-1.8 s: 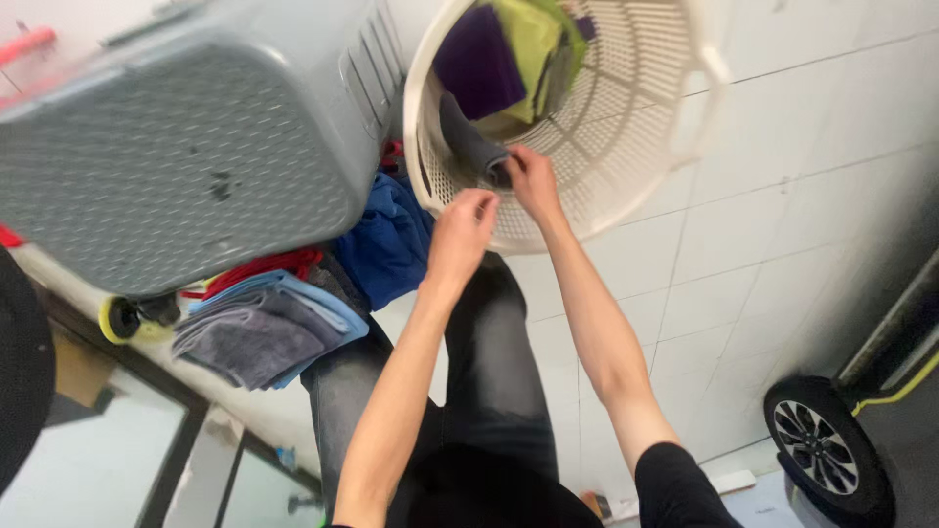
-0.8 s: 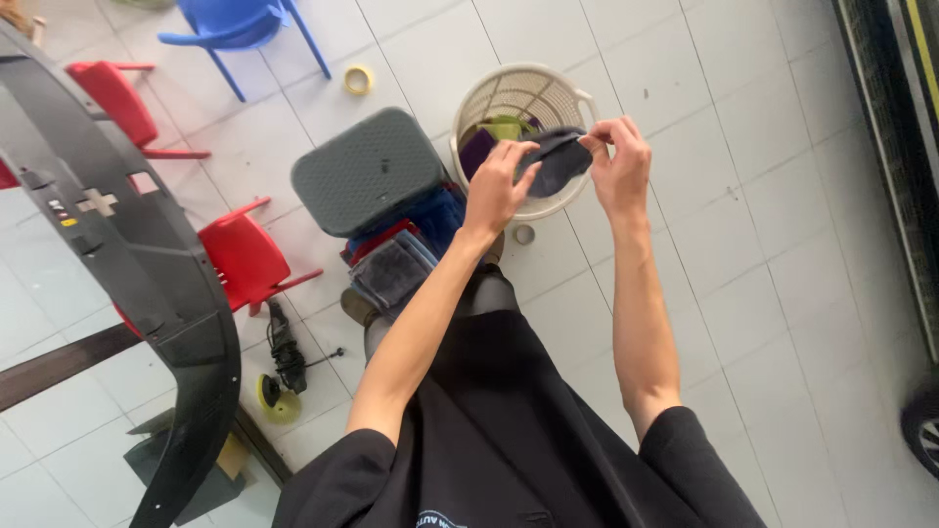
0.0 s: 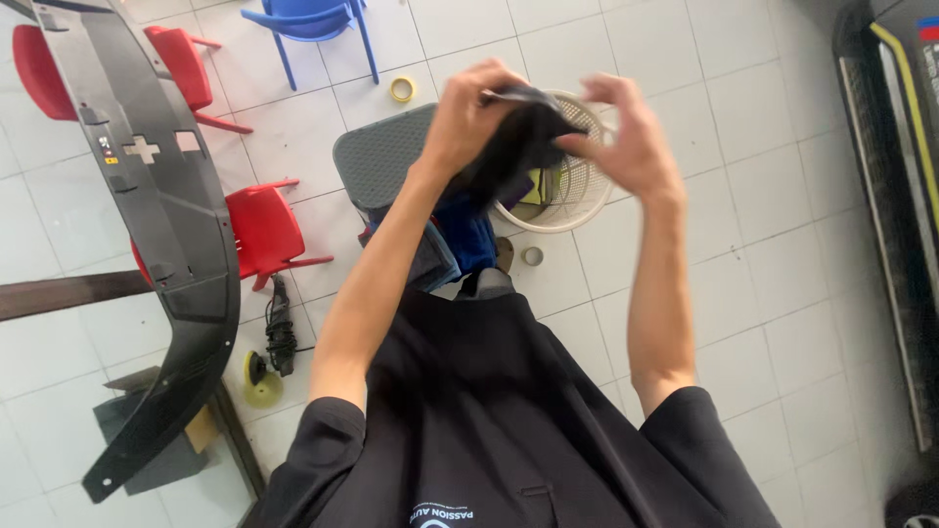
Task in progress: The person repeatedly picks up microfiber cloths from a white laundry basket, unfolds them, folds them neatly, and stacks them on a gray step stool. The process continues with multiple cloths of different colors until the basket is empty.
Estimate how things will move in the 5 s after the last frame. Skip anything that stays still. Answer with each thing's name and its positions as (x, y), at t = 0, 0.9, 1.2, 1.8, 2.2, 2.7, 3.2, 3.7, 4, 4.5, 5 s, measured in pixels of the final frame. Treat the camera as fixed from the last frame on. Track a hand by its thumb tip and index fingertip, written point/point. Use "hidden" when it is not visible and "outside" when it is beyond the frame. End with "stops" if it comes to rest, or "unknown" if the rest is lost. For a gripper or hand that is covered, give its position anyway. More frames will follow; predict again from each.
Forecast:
dark gray microfiber cloth: (514, 147) (553, 117) (532, 158) (541, 161) (450, 165) (418, 176) (415, 207) (375, 180) (383, 191) (346, 122) (334, 59)
left hand: (518, 96)/(525, 83) (452, 177)/(449, 173) (373, 185)/(368, 181) (280, 196)/(282, 195) (273, 168)/(272, 176) (402, 153)/(408, 154) (409, 180)/(409, 170) (364, 163)/(378, 157) (334, 149)/(345, 140) (245, 104)/(246, 103) (235, 97)/(242, 87)
right hand: (569, 131)/(593, 97) (664, 3)/outside (737, 30)/(744, 38) (798, 61)/(814, 57) (645, 71)/(639, 68) (438, 151)/(436, 150) (426, 180)/(410, 172) (430, 171)/(424, 161) (432, 210)/(421, 194) (450, 86)/(450, 91) (455, 58)/(453, 58)

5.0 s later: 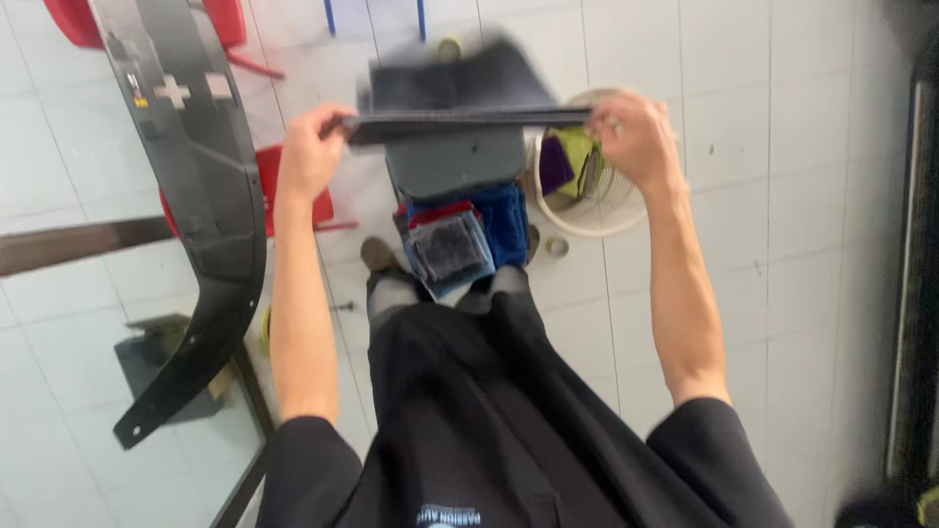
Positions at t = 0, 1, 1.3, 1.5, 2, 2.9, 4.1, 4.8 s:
dark gray microfiber cloth: (462, 100) (454, 129) (454, 125) (452, 118) (446, 117) (438, 126) (442, 213) (481, 199)
left hand: (345, 125)/(354, 113) (386, 182)/(393, 170) (392, 173)/(393, 172) (381, 132)/(382, 133) (388, 101)/(366, 98) (409, 122)/(389, 91) (440, 217)/(431, 187) (591, 136)/(587, 137)
right hand: (595, 119)/(592, 117) (537, 176)/(536, 167) (530, 156)/(528, 149) (526, 117)/(526, 109) (502, 101)/(512, 100) (459, 114)/(469, 108) (457, 208)/(452, 173) (584, 152)/(583, 150)

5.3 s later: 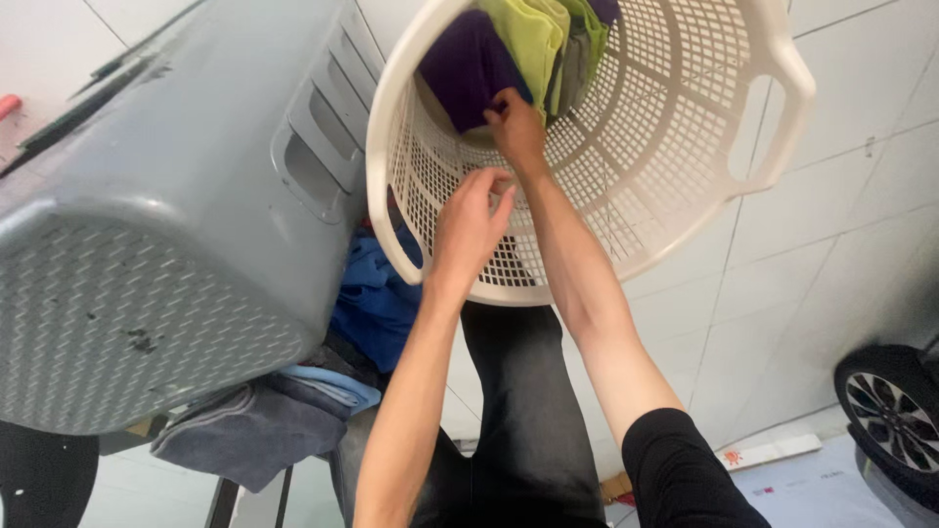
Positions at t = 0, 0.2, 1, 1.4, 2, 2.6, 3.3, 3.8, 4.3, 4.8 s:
purple microfiber cloth: (467, 70) (470, 75) (576, 512) hidden hidden hidden hidden hidden hidden outside
left hand: (511, 190)/(506, 175) (506, 183)/(497, 165) outside unknown
right hand: (489, 114)/(502, 98) (490, 127)/(502, 116) (618, 516)/(618, 465) outside/(672, 520) unknown

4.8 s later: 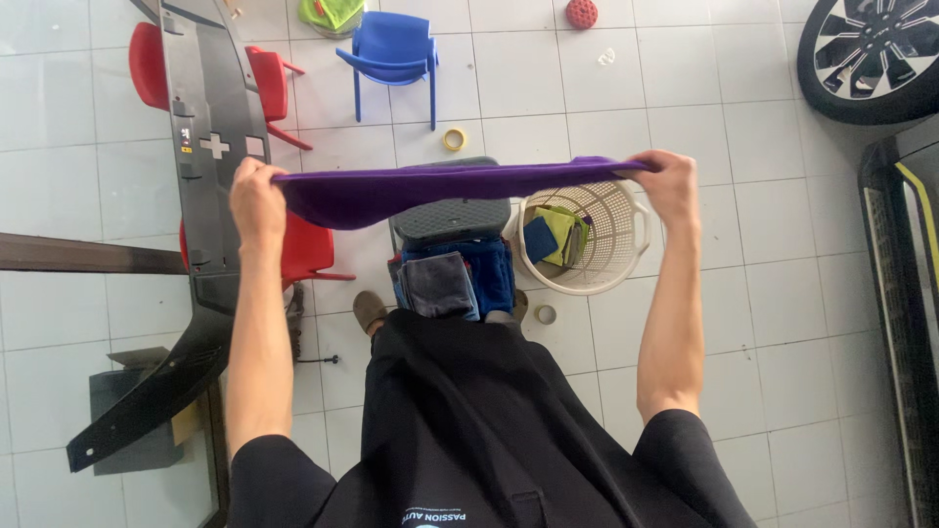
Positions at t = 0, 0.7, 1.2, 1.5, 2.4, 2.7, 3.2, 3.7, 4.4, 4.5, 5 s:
purple microfiber cloth: (448, 186) (461, 185) (453, 188) (455, 217) (445, 196) (440, 222) (446, 200) (453, 186) (461, 140) (455, 136) (453, 169)
left hand: (276, 177)/(281, 172) (318, 168)/(316, 168) (449, 168)/(452, 158) (465, 188)/(456, 166) (438, 170)/(446, 163) (448, 196)/(458, 189) (370, 176)/(377, 170) (359, 188)/(362, 180) (369, 157)/(378, 153) (374, 181)/(383, 176) (364, 132)/(370, 128)
right hand: (627, 170)/(626, 160) (621, 129)/(621, 129) (466, 175)/(464, 165) (490, 166)/(466, 169) (500, 167)/(500, 159) (480, 188)/(479, 205) (526, 184)/(524, 183) (548, 172)/(550, 177) (554, 155)/(534, 140) (552, 175)/(531, 172) (548, 125)/(537, 118)

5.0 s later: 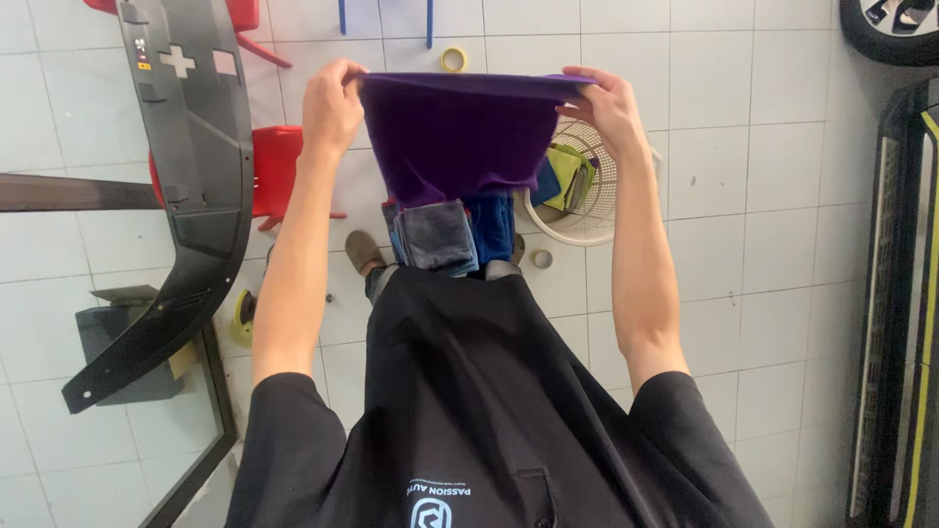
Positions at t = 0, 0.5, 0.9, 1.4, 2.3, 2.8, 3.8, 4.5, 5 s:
purple microfiber cloth: (462, 132) (457, 108) (432, 94) (430, 109) (452, 97) (419, 118) (418, 125) stops
left hand: (356, 83)/(363, 78) (345, 99)/(356, 92) (350, 36)/(353, 32) (358, 112)/(361, 110) (435, 103)/(434, 88) (385, 118)/(375, 119) (393, 145)/(390, 136) (397, 148)/(391, 148) (401, 122)/(380, 115)
right hand: (576, 84)/(563, 72) (568, 98)/(561, 96) (516, 35)/(512, 40) (503, 132)/(501, 126) (496, 79)/(505, 75) (392, 123)/(399, 104) (442, 117)/(455, 116) stops

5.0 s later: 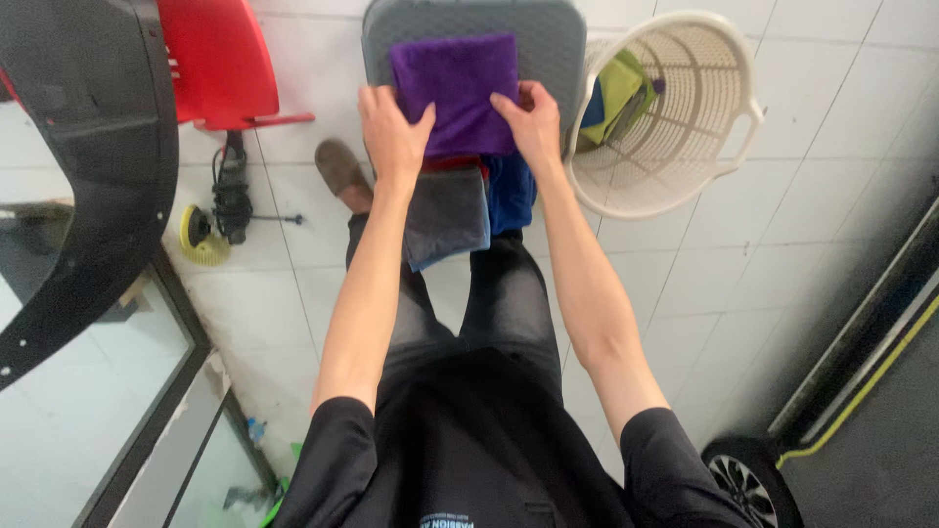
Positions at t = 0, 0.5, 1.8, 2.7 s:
purple microfiber cloth: (456, 94) (439, 229) (482, 200) (482, 200)
blue microfiber cloth: (593, 106) (593, 106) (593, 106) (680, 112)
left hand: (432, 104)/(396, 89) (415, 239)/(397, 223) (653, 131)/(649, 122) (748, 129)/(727, 120)
right hand: (495, 95)/(508, 86) (478, 227)/(487, 212) (615, 114)/(624, 105) (733, 144)/(740, 135)

